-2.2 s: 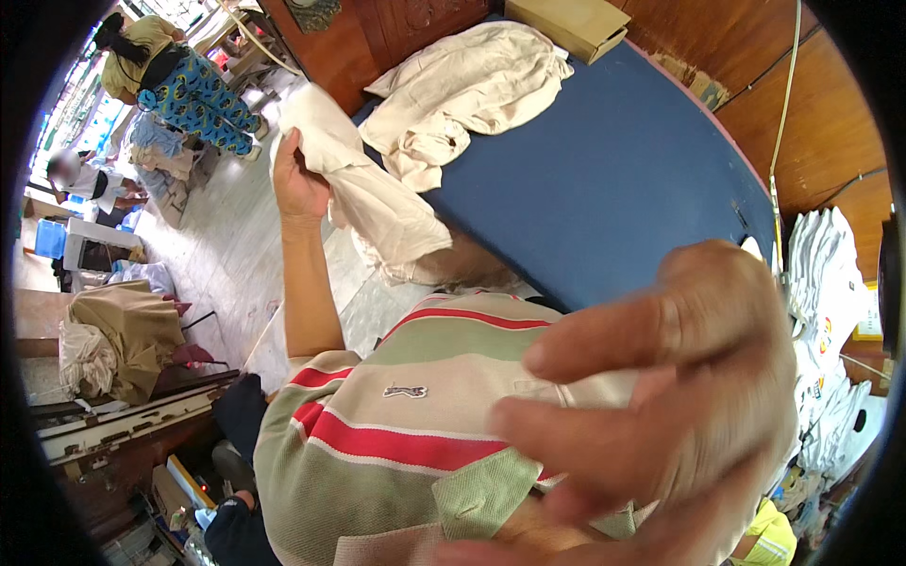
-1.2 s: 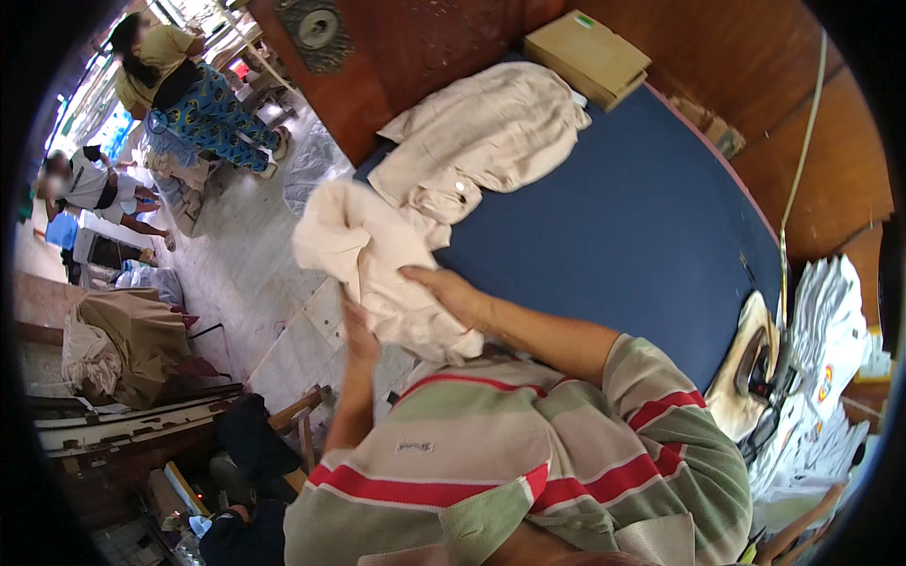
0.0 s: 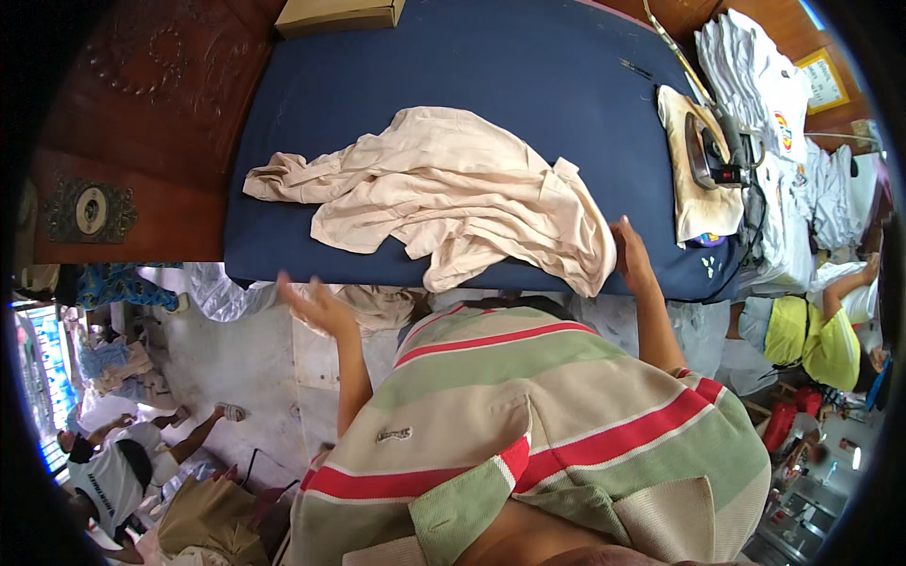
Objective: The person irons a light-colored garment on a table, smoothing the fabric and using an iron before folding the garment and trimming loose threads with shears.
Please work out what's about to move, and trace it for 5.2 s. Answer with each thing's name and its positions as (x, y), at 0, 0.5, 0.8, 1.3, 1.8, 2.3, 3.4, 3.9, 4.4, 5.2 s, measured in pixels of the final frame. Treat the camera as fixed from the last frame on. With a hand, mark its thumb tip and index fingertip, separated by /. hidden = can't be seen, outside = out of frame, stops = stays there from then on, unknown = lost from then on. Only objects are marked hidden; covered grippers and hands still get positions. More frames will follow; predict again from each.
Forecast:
cream shirt with hang tag: (453, 195) (477, 113) (501, 98) (475, 144) (471, 137) (494, 88) (304, 234) (445, 169) (437, 155) (452, 180)
steam iron with grey handle: (715, 151) (715, 151) (715, 151) (715, 151) (715, 151) (715, 151) (715, 151) (715, 151) (709, 152) (590, 184)
left hand: (317, 277)/(293, 273) (337, 25)/(344, 12) (300, 90)/(304, 76) (422, 231)/(413, 217) (411, 197)/(427, 185) (353, 26)/(358, 13) unknown
right hand: (617, 218)/(604, 219) (640, 77)/(646, 76) (662, 109)/(666, 98) (556, 226)/(562, 210) (591, 146)/(571, 147) (582, 12)/outside (342, 64)/(287, 64) (609, 174)/(607, 161) (707, 121)/(711, 123) (571, 150)/(589, 150)

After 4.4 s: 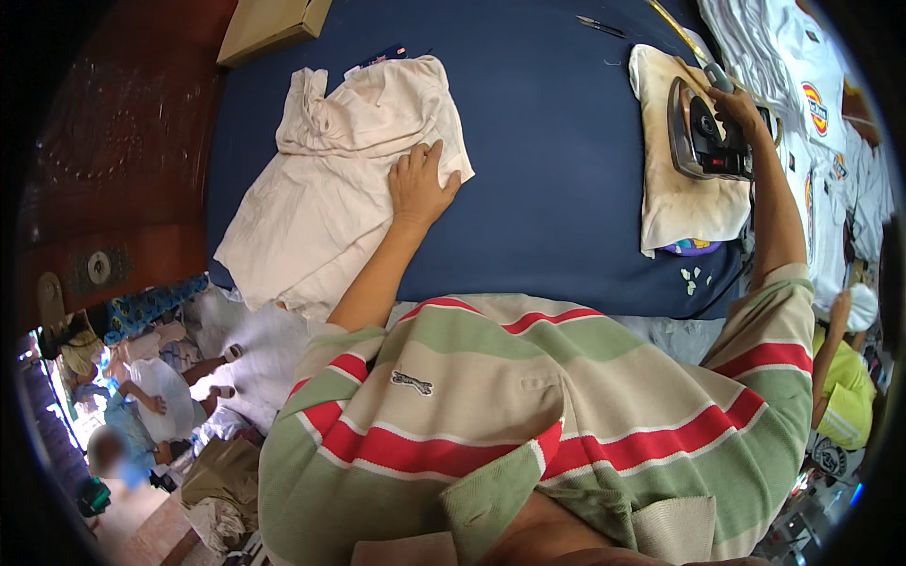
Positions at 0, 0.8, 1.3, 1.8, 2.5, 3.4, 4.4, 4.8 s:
cream shirt with hang tag: (347, 177) (390, 186) (389, 175) (392, 171) (385, 169) (311, 216) (328, 211) (329, 214)
steam iron with grey handle: (708, 132) (494, 196) (484, 157) (474, 117) (566, 208) (706, 159) stops
left hand: (455, 175)/(441, 147) (443, 102)/(459, 92) (442, 74)/(446, 67) (441, 65)/(448, 60) (435, 64)/(447, 62) (367, 228)/(364, 211) (303, 213)/(265, 209) (354, 179)/(356, 177)
right hand: (704, 91)/(714, 94) (468, 157)/(507, 148) (462, 108)/(495, 110) (452, 67)/(480, 69) (563, 149)/(591, 146) (426, 194)/(404, 167) (408, 196)/(404, 187) (390, 185)/(387, 171)

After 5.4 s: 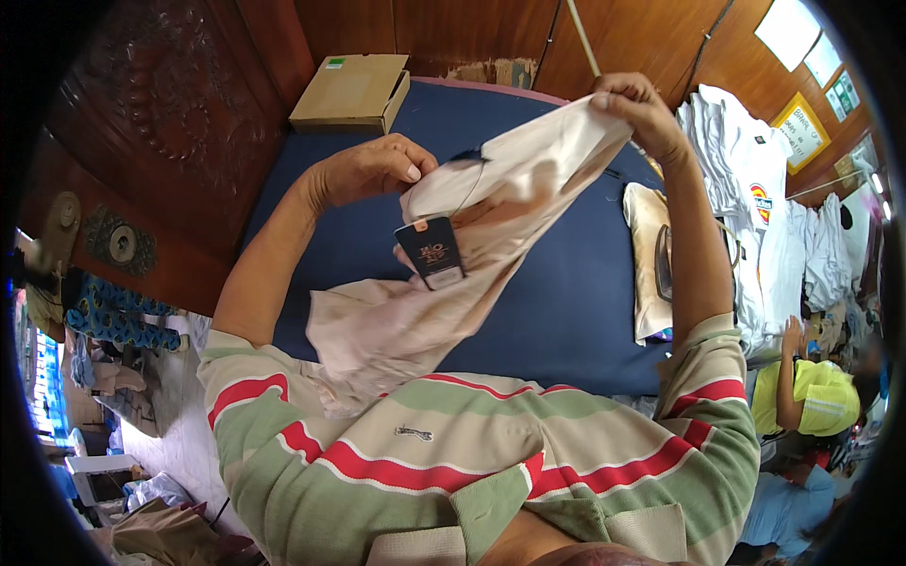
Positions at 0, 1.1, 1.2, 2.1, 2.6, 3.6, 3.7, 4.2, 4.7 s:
cream shirt with hang tag: (460, 255) (432, 193) (434, 199) (401, 205) (397, 214) (432, 225) (453, 221) (432, 222) (429, 204)
right hand: (595, 102)/(592, 111) (498, 85)/(503, 68) (438, 94)/(456, 68) (393, 198)/(423, 154) (413, 175)/(419, 159) (693, 194)/(671, 180) (741, 192)/(718, 166) (560, 201)/(575, 175) (573, 251)/(573, 242)

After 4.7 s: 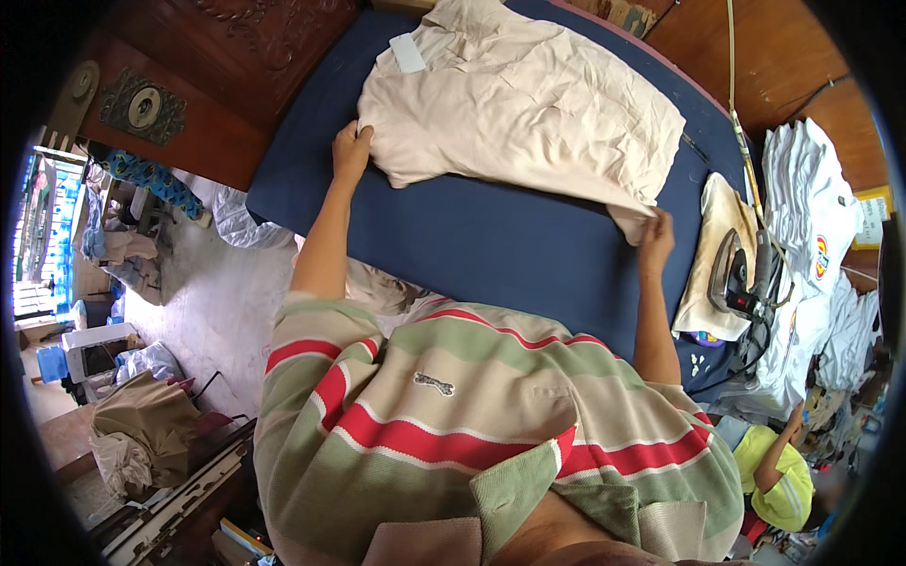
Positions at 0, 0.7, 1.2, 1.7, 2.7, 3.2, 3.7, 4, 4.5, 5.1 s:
cream shirt with hang tag: (517, 113) (568, 151) (629, 106) (436, 90) (418, 46) (506, 99) (476, 150) (489, 152) (487, 170) (490, 155)
left hand: (373, 126)/(366, 126) (470, 80)/(455, 82) outside (350, 199)/(359, 190) (222, 31)/(240, 20) (225, 89)/(230, 91) (438, 233)/(422, 196) (471, 217)/(459, 186) (454, 244)/(442, 210) (568, 176)/(571, 151)
right hand: (647, 217)/(649, 208) (554, 267)/(571, 245) (803, 78)/(804, 81) (628, 188)/(625, 180) outside (727, 184)/(736, 165) (642, 259)/(651, 244) (655, 225)/(662, 221) (660, 271)/(669, 262) (651, 209)/(653, 207)

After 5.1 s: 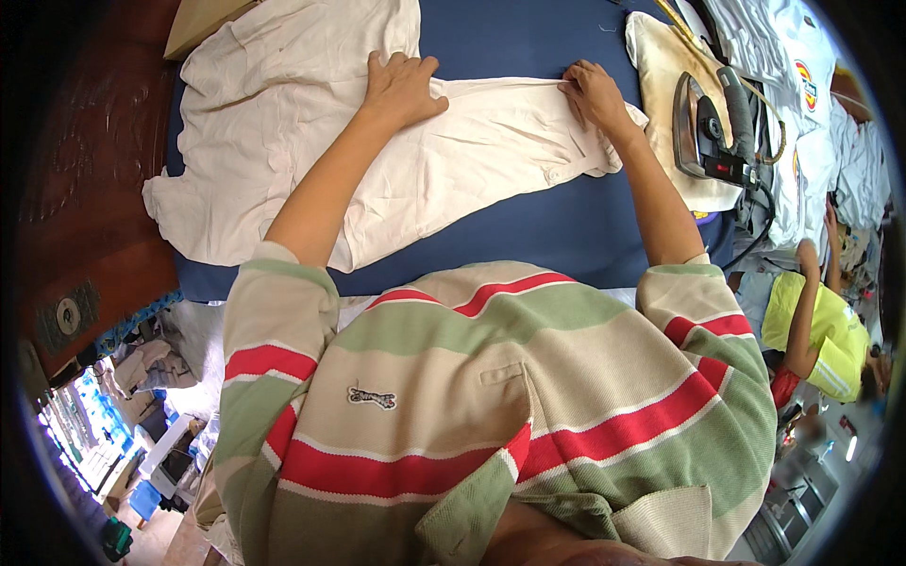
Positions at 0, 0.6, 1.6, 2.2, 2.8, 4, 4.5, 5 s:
steam iron with grey handle: (712, 130) (712, 130) (712, 130) (712, 130) (712, 130) (533, 150) (491, 136) (492, 146)
left hand: (437, 97)/(430, 67) (435, 99)/(422, 69) (503, 216)/(515, 171) (464, 224)/(475, 212) (494, 194)/(495, 180) (458, 77)/(453, 66) (443, 74)/(441, 66) (483, 61)/(483, 51)
right hand: (563, 83)/(566, 78) (570, 80)/(572, 74) (549, 109)/(554, 78) (524, 112)/(513, 86) (531, 105)/(530, 73) (516, 108)/(543, 81) (480, 76)/(516, 77) (491, 100)/(520, 94)

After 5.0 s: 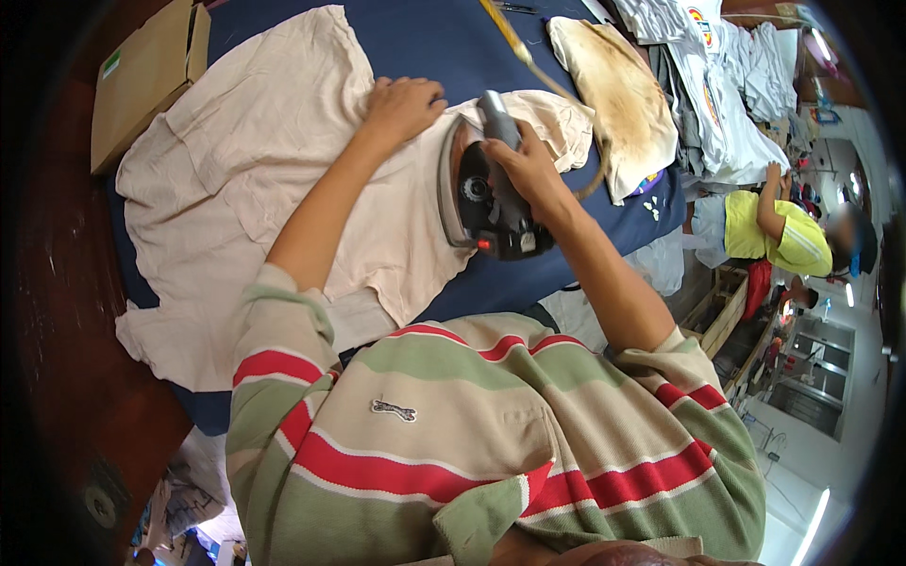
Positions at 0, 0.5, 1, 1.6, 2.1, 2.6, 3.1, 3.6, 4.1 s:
steam iron with grey handle: (488, 184) (503, 167) (505, 157) (492, 161) (519, 237) (527, 226) (515, 209) (487, 206) (474, 173)
left hand: (442, 103)/(435, 93) (512, 86)/(505, 84) (432, 120)/(414, 125) (426, 120)/(408, 126) (449, 149)/(452, 126) (451, 159)/(461, 126) (487, 116)/(499, 95) (474, 85)/(489, 70) (437, 275)/(436, 258)
right hand: (485, 143)/(496, 129) (522, 121)/(536, 114) (501, 118)/(512, 102) (481, 124)/(489, 104) (527, 216)/(538, 189) (540, 196)/(551, 178) (536, 168)/(550, 159) (485, 190)/(489, 156) (462, 143)/(468, 117)

